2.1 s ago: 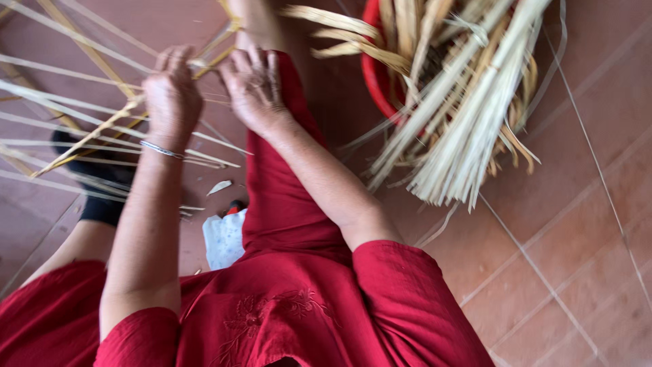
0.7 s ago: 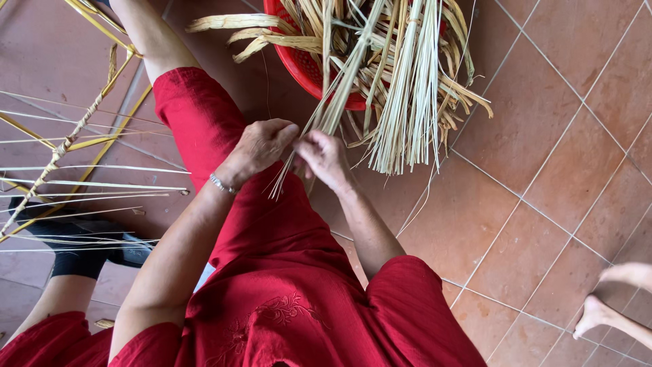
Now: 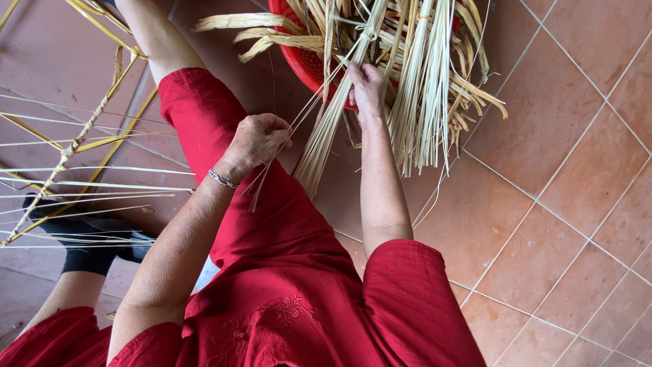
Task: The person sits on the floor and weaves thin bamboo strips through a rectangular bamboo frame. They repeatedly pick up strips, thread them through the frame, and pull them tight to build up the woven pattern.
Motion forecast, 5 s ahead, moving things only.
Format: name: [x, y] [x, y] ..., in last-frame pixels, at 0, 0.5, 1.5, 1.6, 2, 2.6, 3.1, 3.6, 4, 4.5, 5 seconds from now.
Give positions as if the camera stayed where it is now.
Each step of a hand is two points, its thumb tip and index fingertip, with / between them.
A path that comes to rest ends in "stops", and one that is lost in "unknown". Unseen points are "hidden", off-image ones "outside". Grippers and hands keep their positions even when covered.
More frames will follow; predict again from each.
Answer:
tied bundle of pale bamboo strips: [354, 63] [398, 49] [385, 21] stops
thin pale bamboo strip: [311, 104] [323, 97] [205, 94] [212, 106] [222, 100] [220, 102] [211, 125] [140, 189] [136, 191] [9, 171] outside
left hand: [285, 135]/[288, 133] [248, 167]/[252, 157] [182, 236]/[181, 228] [182, 243]/[180, 236] [187, 250]/[182, 236] [166, 231]/[161, 220] [189, 205]/[191, 199] [132, 225]/[124, 219] [113, 209]/[104, 205] [75, 193]/[59, 181] outside
right hand: [351, 62]/[351, 64] [405, 32]/[395, 36] [328, 30]/[324, 28] [286, 51]/[278, 47] [224, 58]/[221, 56] [267, 13]/[240, 20] [266, 34]/[254, 48] [323, 33]/outside [258, 98]/[249, 91] [190, 163]/[190, 161] [149, 91]/[137, 64]

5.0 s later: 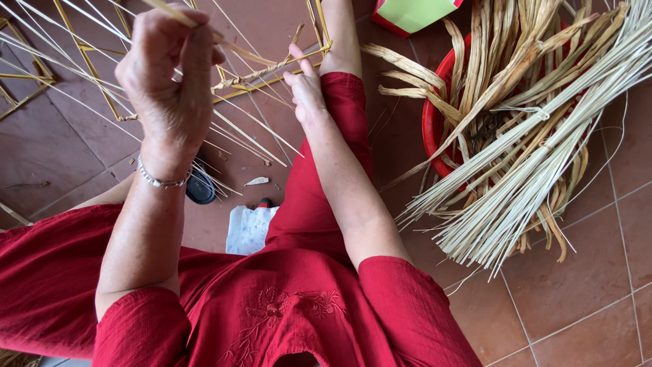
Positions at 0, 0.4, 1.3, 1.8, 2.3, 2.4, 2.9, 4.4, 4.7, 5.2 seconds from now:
thin pale bamboo strip: hidden [261, 13] [261, 17] [261, 22] [270, 26] [263, 27] [255, 29] [285, 24] [274, 23] [268, 12]
tan dried fiber strand: [295, 37] [294, 42] [291, 52] [290, 36] [279, 114] [283, 110] [289, 99] [305, 67] [300, 89] [297, 55]
left hand: [199, 30]/[199, 29] [261, 11]/[255, 8] [282, 67]/[276, 57] [286, 66]/[292, 62] [284, 69]/[287, 70] [286, 70]/[286, 62] [279, 75]/[280, 54] [292, 74]/[298, 68] [297, 77]/[302, 76] [297, 71]/[296, 60]
right hand: [285, 67]/[289, 43] [295, 77]/[304, 82] [307, 23]/[305, 36] [295, 82]/[294, 77] [294, 83]/[300, 80] [293, 87]/[297, 85] [291, 76]/[291, 78] unknown

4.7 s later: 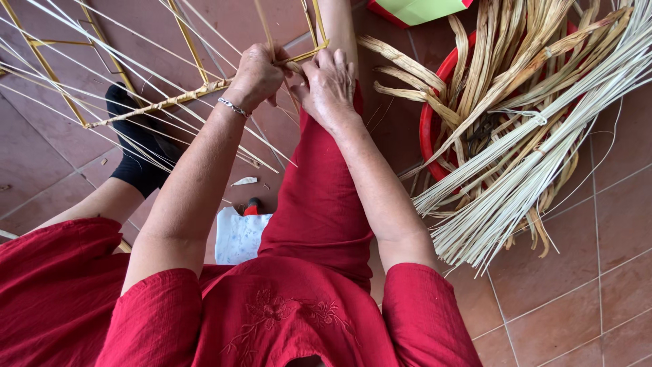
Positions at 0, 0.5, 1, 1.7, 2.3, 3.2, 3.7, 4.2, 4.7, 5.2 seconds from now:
yellow rectangular weaving frame: [192, 51] [190, 50] [189, 49] [193, 40] [188, 35] stops
tied bundle of pale bamboo strips: [517, 136] [517, 136] [517, 136] [517, 136] [479, 138] [509, 156] [516, 161] [514, 148] [526, 137] [537, 157]
thin pale bamboo strip: [263, 20] [255, 14] [255, 14] [235, 26] [233, 19] stops
thin pale bamboo strip: hidden hidden hidden hidden hidden hidden [454, 149] [377, 117] [266, 110] [70, 99]
tan dried fiber strand: [290, 87] [288, 50] [296, 63] [306, 89] stops
left hand: [285, 66]/[291, 65] [285, 61]/[285, 49] [283, 57]/[285, 58] [241, 42]/[240, 25] [210, 59]/[185, 11] [397, 184]/[396, 175] [396, 181]/[400, 175] [228, 158]/[232, 158] [135, 167]/[111, 160] [239, 163]/[225, 153]
right hand: [297, 84]/[306, 73] [285, 30]/[298, 30] [290, 73]/[294, 69] [379, 129]/[381, 129] [450, 138]/[454, 150] [463, 153]/[460, 152] [470, 151]/[467, 149] [490, 133]/[483, 134] [496, 137]/[500, 137] [277, 172]/[272, 162]

